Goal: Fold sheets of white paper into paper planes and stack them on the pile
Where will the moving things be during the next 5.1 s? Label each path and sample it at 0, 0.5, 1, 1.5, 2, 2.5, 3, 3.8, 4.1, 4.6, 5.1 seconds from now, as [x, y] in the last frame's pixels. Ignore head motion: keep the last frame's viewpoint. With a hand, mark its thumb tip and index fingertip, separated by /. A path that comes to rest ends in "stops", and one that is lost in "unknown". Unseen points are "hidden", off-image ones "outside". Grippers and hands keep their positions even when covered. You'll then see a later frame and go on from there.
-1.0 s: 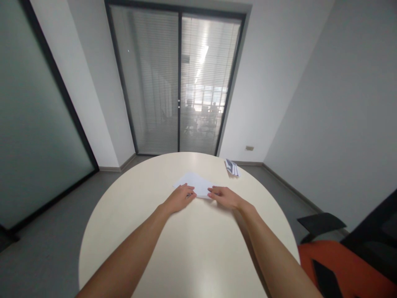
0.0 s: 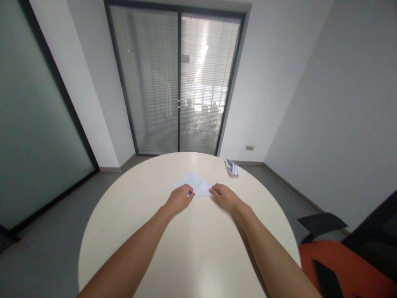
white paper sheet: [197, 186] [197, 186] [198, 186] [199, 186] [198, 191] [195, 199] [195, 199] [196, 202] [197, 201] [196, 199] [199, 195]
left hand: [193, 193]/[193, 193] [193, 195]/[199, 190] [195, 194]/[199, 193] [197, 197]/[200, 194] [199, 205]/[202, 200] [199, 205]/[201, 194] [194, 196]/[197, 191] [197, 203]/[200, 195] [197, 200]/[200, 194] [193, 196]/[196, 190] [198, 203]/[200, 195]
right hand: [209, 189]/[211, 196] [210, 189]/[211, 193] [206, 192]/[202, 189] [200, 198]/[200, 188] [205, 197]/[202, 189] [206, 196]/[203, 187] [204, 202]/[201, 192] [208, 195]/[204, 190] [206, 197]/[202, 189] [205, 200]/[200, 199] [209, 195]/[204, 193]

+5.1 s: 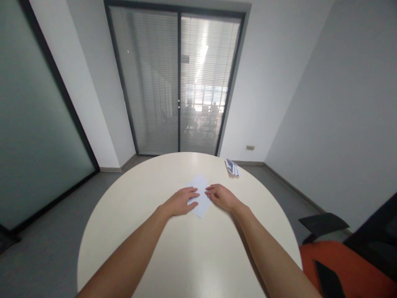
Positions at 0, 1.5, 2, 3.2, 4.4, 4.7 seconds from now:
left hand: [198, 204]/[200, 196] [193, 192]/[193, 195] [191, 194]/[194, 189] [200, 202]/[201, 193] [204, 208]/[203, 196] [198, 200]/[199, 193]
right hand: [209, 195]/[204, 194] [208, 193]/[208, 198] [209, 195]/[204, 193] [204, 199]/[198, 191] [209, 194]/[207, 185] [205, 197]/[198, 192]

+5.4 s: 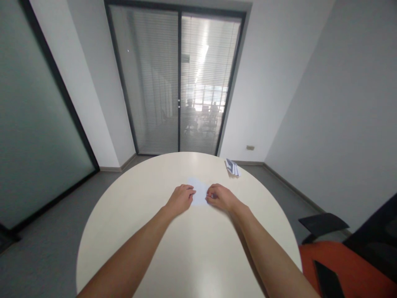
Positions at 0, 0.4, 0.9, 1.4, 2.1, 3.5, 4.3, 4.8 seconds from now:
left hand: [192, 195]/[196, 193] [196, 201]/[201, 196] [202, 202]/[202, 198] [198, 204]/[199, 197] [191, 191]/[192, 192] [197, 199]/[197, 190] [195, 197]/[189, 187] [200, 201]/[200, 191]
right hand: [208, 198]/[209, 200] [204, 208]/[198, 196] [206, 195]/[208, 190] [208, 196]/[210, 194] [211, 195]/[210, 196] [203, 195]/[204, 186] [205, 195]/[208, 184] [203, 197]/[201, 188]

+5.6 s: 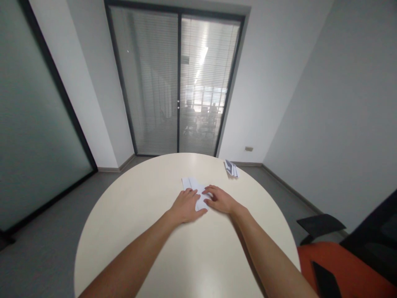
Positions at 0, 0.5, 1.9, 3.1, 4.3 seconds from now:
left hand: [206, 210]/[201, 198] [199, 203]/[198, 198] [187, 190]/[189, 191] [198, 202]/[200, 198] [195, 201]/[198, 198]
right hand: [206, 200]/[202, 194] [209, 201]/[203, 198] [212, 192]/[210, 187] [215, 190]/[213, 181] [207, 192]/[204, 190]

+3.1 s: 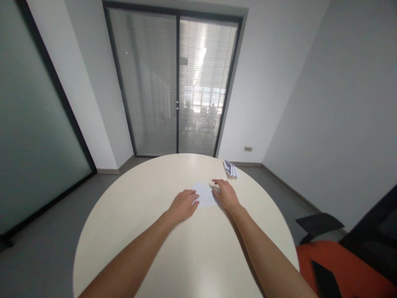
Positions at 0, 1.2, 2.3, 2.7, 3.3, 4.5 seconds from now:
white paper sheet: [202, 196] [201, 196] [193, 191] [193, 190] [194, 190] [198, 190]
left hand: [197, 202]/[199, 198] [195, 202]/[198, 198] [191, 196]/[190, 190] [192, 197]/[190, 191] [194, 198]/[197, 196] [196, 201]/[196, 198]
right hand: [214, 190]/[212, 182] [207, 193]/[203, 191] [207, 202]/[201, 198] [205, 196]/[203, 198] [205, 195]/[204, 198] [203, 206]/[198, 203]

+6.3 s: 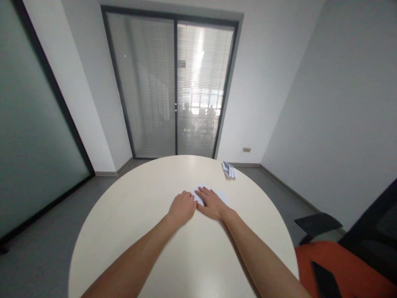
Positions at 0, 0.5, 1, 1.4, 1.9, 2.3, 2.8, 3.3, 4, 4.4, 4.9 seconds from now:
white paper sheet: [202, 198] [198, 198] [192, 207] [194, 212] [200, 197] stops
left hand: [196, 201]/[195, 202] [195, 200]/[190, 196] [192, 205]/[191, 192] [196, 210]/[199, 194] [197, 213]/[199, 207] [195, 209]/[197, 206] [195, 204]/[197, 204] [194, 202]/[195, 202] [192, 200]/[193, 201] [190, 198]/[194, 198] [192, 201]/[190, 201]
right hand: [197, 204]/[195, 192] [202, 201]/[198, 194] [203, 205]/[197, 204] [202, 207]/[195, 193] [208, 195]/[208, 188] [207, 194]/[210, 188] [203, 199]/[204, 188] [202, 200]/[206, 185] [197, 203]/[204, 187] [197, 201]/[208, 187] [213, 192]/[212, 191]

